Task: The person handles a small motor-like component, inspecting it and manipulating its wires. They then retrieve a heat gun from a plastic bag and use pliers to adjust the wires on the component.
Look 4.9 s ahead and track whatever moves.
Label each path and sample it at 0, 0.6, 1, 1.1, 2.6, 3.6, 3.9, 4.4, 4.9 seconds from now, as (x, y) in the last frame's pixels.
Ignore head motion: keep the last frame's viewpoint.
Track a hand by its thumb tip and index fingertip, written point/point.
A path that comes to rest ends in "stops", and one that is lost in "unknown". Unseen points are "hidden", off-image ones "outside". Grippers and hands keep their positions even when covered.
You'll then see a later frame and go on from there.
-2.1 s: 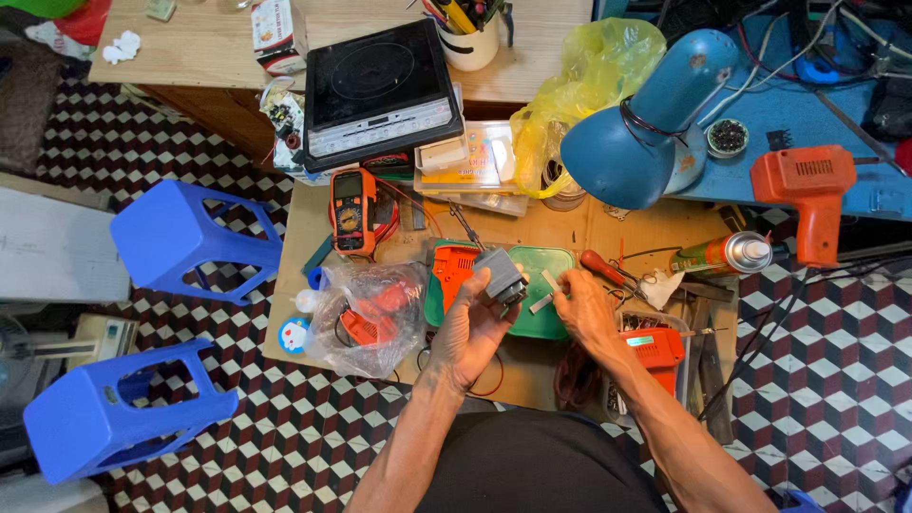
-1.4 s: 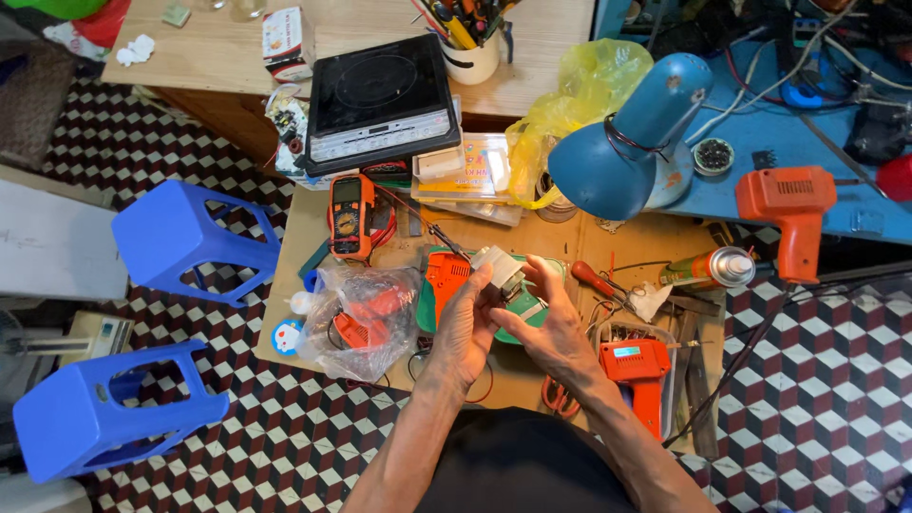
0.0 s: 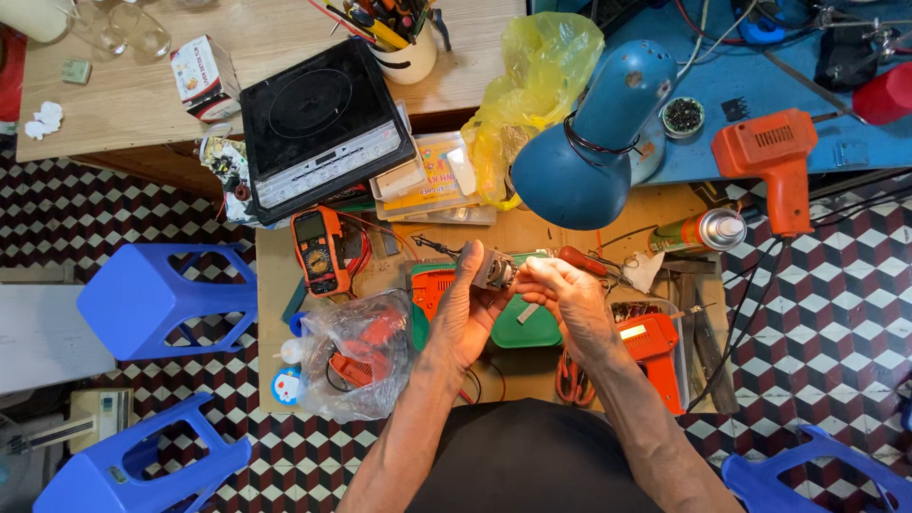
small metal transformer with long prongs: (492, 269) (505, 258) (503, 252) (503, 251) (507, 259) stops
left hand: (472, 251)/(485, 255) (496, 242)/(505, 246) (489, 241)/(504, 244) (491, 243)/(504, 244) (481, 246)/(500, 250) (496, 253)/(507, 251) (499, 255)/(506, 251) (499, 256)/(507, 251) (500, 254)/(512, 254)
right hand: (536, 265)/(523, 269) (542, 262)/(533, 266) (547, 260)/(534, 262) (549, 260)/(534, 263) (539, 281)/(532, 275) (550, 275)/(533, 274) (547, 277)/(535, 273) (547, 275)/(536, 274) (557, 290)/(557, 269)

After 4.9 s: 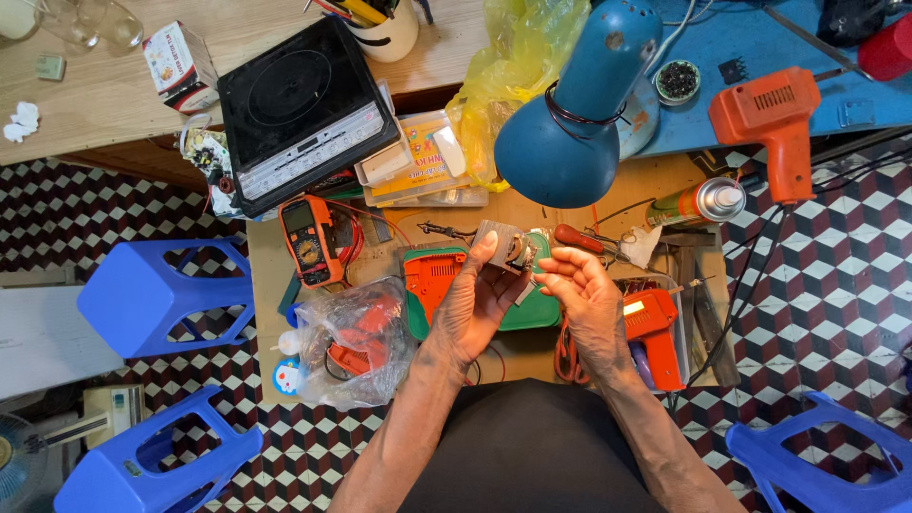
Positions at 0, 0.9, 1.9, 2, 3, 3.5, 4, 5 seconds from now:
small metal transformer with long prongs: (503, 248) (466, 255) (474, 262) (478, 260) (480, 268) (492, 276) (498, 279) (499, 263)
small bent metal clip: hidden (522, 274) (552, 247) (552, 245) (533, 248) (524, 267) (530, 267) hidden
left hand: (488, 242)/(503, 240) (437, 247)/(480, 249) (451, 251)/(472, 252) (453, 250)/(479, 253) (460, 267)/(491, 259) (481, 299)/(486, 253) (489, 301)/(494, 255) (473, 258)/(508, 258)
right hand: (551, 275)/(551, 252) (525, 282)/(533, 270) (554, 266)/(553, 250) (555, 264)/(552, 248) (544, 275)/(535, 261) (536, 295)/(534, 279) (536, 292)/(535, 276) (505, 289)/(510, 236)

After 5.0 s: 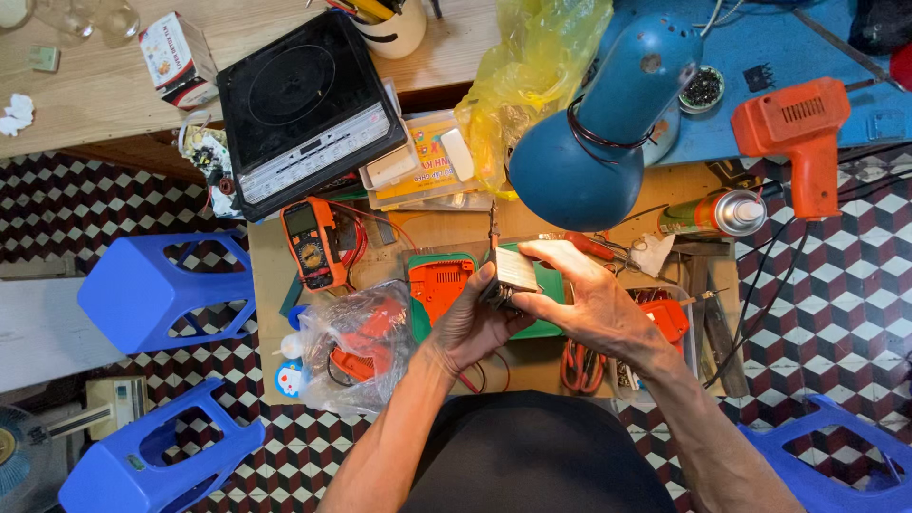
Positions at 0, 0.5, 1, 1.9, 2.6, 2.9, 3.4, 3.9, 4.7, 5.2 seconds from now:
small metal transformer with long prongs: (512, 274) (531, 265) (524, 287) (522, 285) (518, 290) (518, 289) (517, 288) (502, 309) (499, 302) (536, 315)
left hand: (484, 267)/(519, 266) (505, 259)/(541, 253) (510, 261)/(534, 282) (495, 270)/(532, 270) (495, 270)/(532, 275) (494, 267)/(533, 273) (474, 275)/(523, 294) (526, 335)/(501, 281) (533, 318)/(502, 274) (568, 331)/(536, 287)
right hand: (519, 303)/(524, 246) (540, 293)/(544, 239) (543, 285)/(534, 273) (522, 311)/(536, 263) (517, 315)/(531, 268) (519, 315)/(533, 267) (523, 312)/(537, 274) (533, 310)/(521, 298) (725, 334)/(721, 333) (701, 303)/(712, 308)

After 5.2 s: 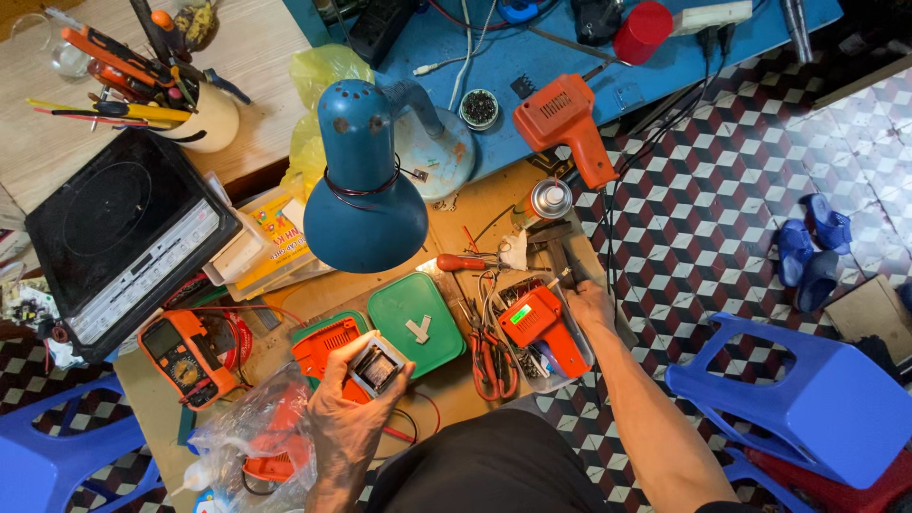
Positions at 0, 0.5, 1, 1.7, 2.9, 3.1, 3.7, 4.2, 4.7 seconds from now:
small metal transformer with long prongs: (376, 368) (384, 372) (367, 365) (358, 374) (353, 380) (341, 378) (306, 384) (314, 397) (315, 393)
wooden-handled hammer: (560, 266) (575, 268) (549, 305) (360, 409) (251, 473) (349, 410) (461, 347) (381, 361) (381, 361)
left hand: (409, 371)/(371, 341) (416, 372)/(379, 345) (397, 367)/(359, 339) (387, 377)/(351, 346) (382, 384)/(347, 351) (371, 381)/(333, 352) (332, 381)/(302, 367) (341, 399)/(307, 376) (343, 395)/(312, 369)
right hand: (563, 288)/(575, 288) (576, 283)/(581, 280) (548, 321)/(553, 325) (422, 402)/(428, 360) (419, 403)/(417, 366) (475, 363)/(481, 331) (519, 336)/(528, 314) (396, 341)/(405, 331) (390, 336)/(400, 329)

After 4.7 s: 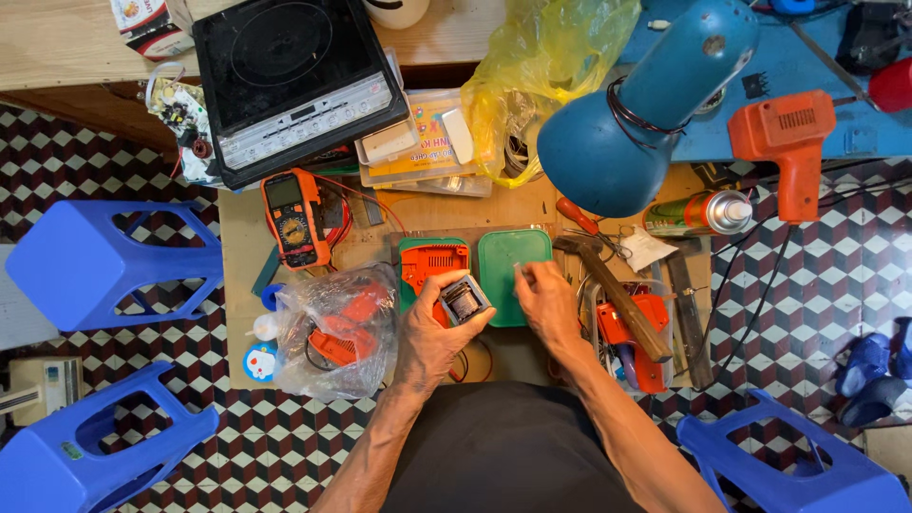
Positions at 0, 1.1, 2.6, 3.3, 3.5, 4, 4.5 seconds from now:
small metal transformer with long prongs: (463, 301) (514, 285) (513, 282) (512, 274) (517, 278) stops
small bent metal clip: (517, 268) (575, 250) (547, 271) (555, 256) stops
left hand: (491, 314)/(467, 277) (539, 301)/(524, 267) (543, 302)/(520, 252) (524, 281)/(507, 240) (528, 284)/(513, 246) (523, 282)/(514, 246) (523, 282)/(518, 253)
right hand: (515, 275)/(524, 272) (577, 254)/(565, 255) (566, 270)/(558, 273) (565, 256)/(557, 262) stops

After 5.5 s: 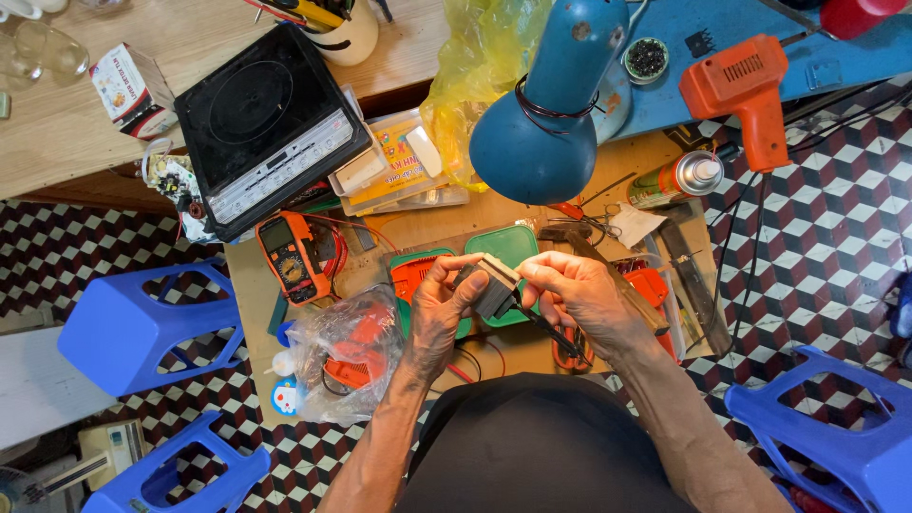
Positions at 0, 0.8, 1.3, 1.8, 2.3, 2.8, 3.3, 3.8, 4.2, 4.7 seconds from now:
small metal transformer with long prongs: (492, 289) (493, 306) (497, 321) (501, 326) (499, 321) (504, 323) (505, 326) (496, 320) (508, 339) (491, 301)
small bent metal clip: (502, 266) hidden hidden hidden hidden (515, 303) (513, 302) (507, 302) (537, 299) (565, 296)
left hand: (481, 278)/(482, 259) (469, 278)/(495, 282) (475, 290)/(498, 296) (477, 294)/(506, 295) (477, 298)/(499, 294) (485, 304)/(499, 297) (491, 320)/(495, 297) (480, 302)/(491, 293) (506, 323)/(505, 306) (492, 294)/(479, 268)
right hand: (529, 266)/(521, 281) (522, 301)/(499, 277) (520, 311)/(507, 292) (523, 318)/(510, 296) (531, 327)/(515, 302) (539, 329)/(527, 312) (540, 334)/(535, 315) (527, 328)/(516, 304) (523, 317)/(520, 316) (580, 293)/(573, 286)

